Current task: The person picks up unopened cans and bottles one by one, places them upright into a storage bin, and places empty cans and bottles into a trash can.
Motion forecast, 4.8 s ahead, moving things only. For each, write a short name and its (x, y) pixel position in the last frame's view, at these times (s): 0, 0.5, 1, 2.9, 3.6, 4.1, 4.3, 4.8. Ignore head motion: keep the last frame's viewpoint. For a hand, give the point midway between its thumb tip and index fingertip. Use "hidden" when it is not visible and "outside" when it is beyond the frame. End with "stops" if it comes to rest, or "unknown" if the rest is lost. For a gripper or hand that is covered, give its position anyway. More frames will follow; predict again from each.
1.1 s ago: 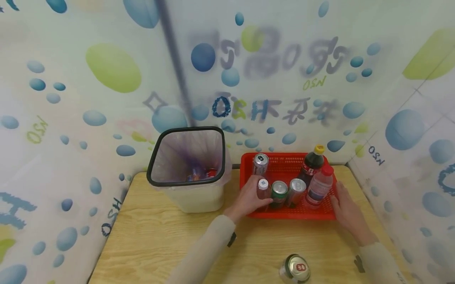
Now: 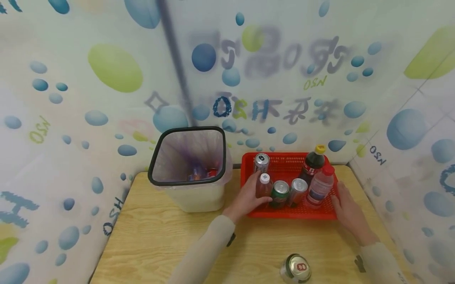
green and white can with gold top: (296, 269) (296, 269) (296, 269) (296, 269) (295, 270) (293, 267) (294, 254) (301, 213)
left hand: (262, 184) (254, 190) (254, 196) unknown

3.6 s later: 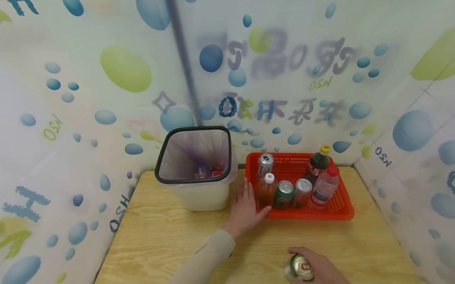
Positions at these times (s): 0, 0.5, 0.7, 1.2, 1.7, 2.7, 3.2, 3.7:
green and white can with gold top: (299, 269) (297, 266) (299, 253) (306, 212) (303, 179) (284, 165) (284, 168) (283, 170)
right hand: (285, 262) (285, 261) (288, 250) (299, 209) (298, 172) (278, 161) (278, 166) (277, 172)

